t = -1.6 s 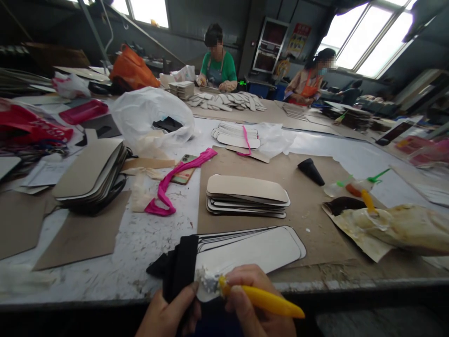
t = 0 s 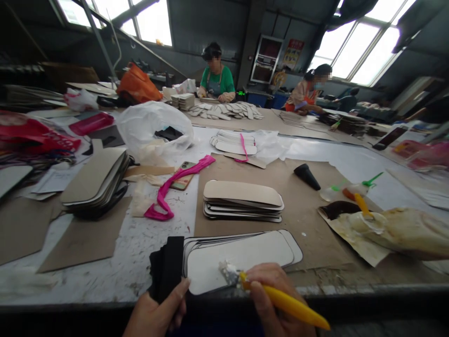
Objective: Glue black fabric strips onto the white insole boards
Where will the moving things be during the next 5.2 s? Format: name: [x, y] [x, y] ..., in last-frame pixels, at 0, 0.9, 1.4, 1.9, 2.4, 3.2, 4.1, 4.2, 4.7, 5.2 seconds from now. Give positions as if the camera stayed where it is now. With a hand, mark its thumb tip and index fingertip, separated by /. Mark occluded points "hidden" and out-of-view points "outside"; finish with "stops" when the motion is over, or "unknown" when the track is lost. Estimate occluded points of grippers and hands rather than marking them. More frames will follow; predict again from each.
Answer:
yellow-handled glue brush: [275, 296] [237, 257] [259, 252] [207, 249] [205, 252] [272, 240] [274, 235] [280, 230] [295, 235] [297, 245]
bunch of black fabric strips: [167, 269] [151, 278] [140, 285] [161, 264] [168, 255] hidden [172, 256] [170, 256] [166, 259] [162, 261]
single black fabric strip: hidden [210, 257] [241, 271] [205, 268] [206, 267] [230, 261] [235, 259] [236, 259] [235, 260] [234, 267]
right hand: [260, 287]/[251, 290] [210, 257]/[217, 266] [240, 266]/[253, 276] [207, 260]/[213, 264] [210, 264]/[216, 264] [273, 246]/[275, 248] [272, 242]/[278, 244] [277, 234]/[282, 244] [279, 240]/[286, 250] [279, 247]/[287, 258]

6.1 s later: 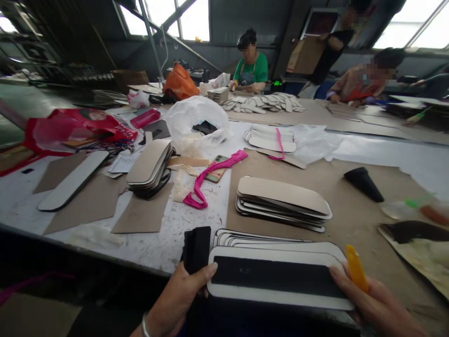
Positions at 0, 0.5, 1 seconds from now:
yellow-handled glue brush: [356, 271] [363, 267] [369, 243]
bunch of black fabric strips: [196, 250] [202, 235] [208, 220]
single black fabric strip: [275, 276] [266, 271] [276, 244]
white insole board: [278, 278] [266, 273] [279, 246]
right hand: [325, 266]/[334, 293] [338, 258]/[340, 291] [337, 238]/[342, 258]

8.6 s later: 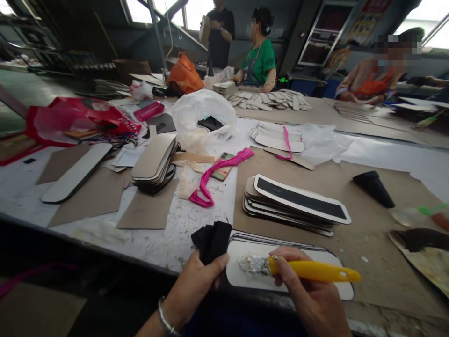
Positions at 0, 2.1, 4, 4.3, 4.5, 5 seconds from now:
yellow-handled glue brush: [302, 270] [362, 324] [358, 310] outside [381, 336] [343, 322]
right hand: [281, 260]/[275, 264] [345, 303]/[334, 287] [339, 290]/[329, 277] [376, 301]/[367, 288] [363, 310]/[353, 293] [316, 301]/[306, 289]

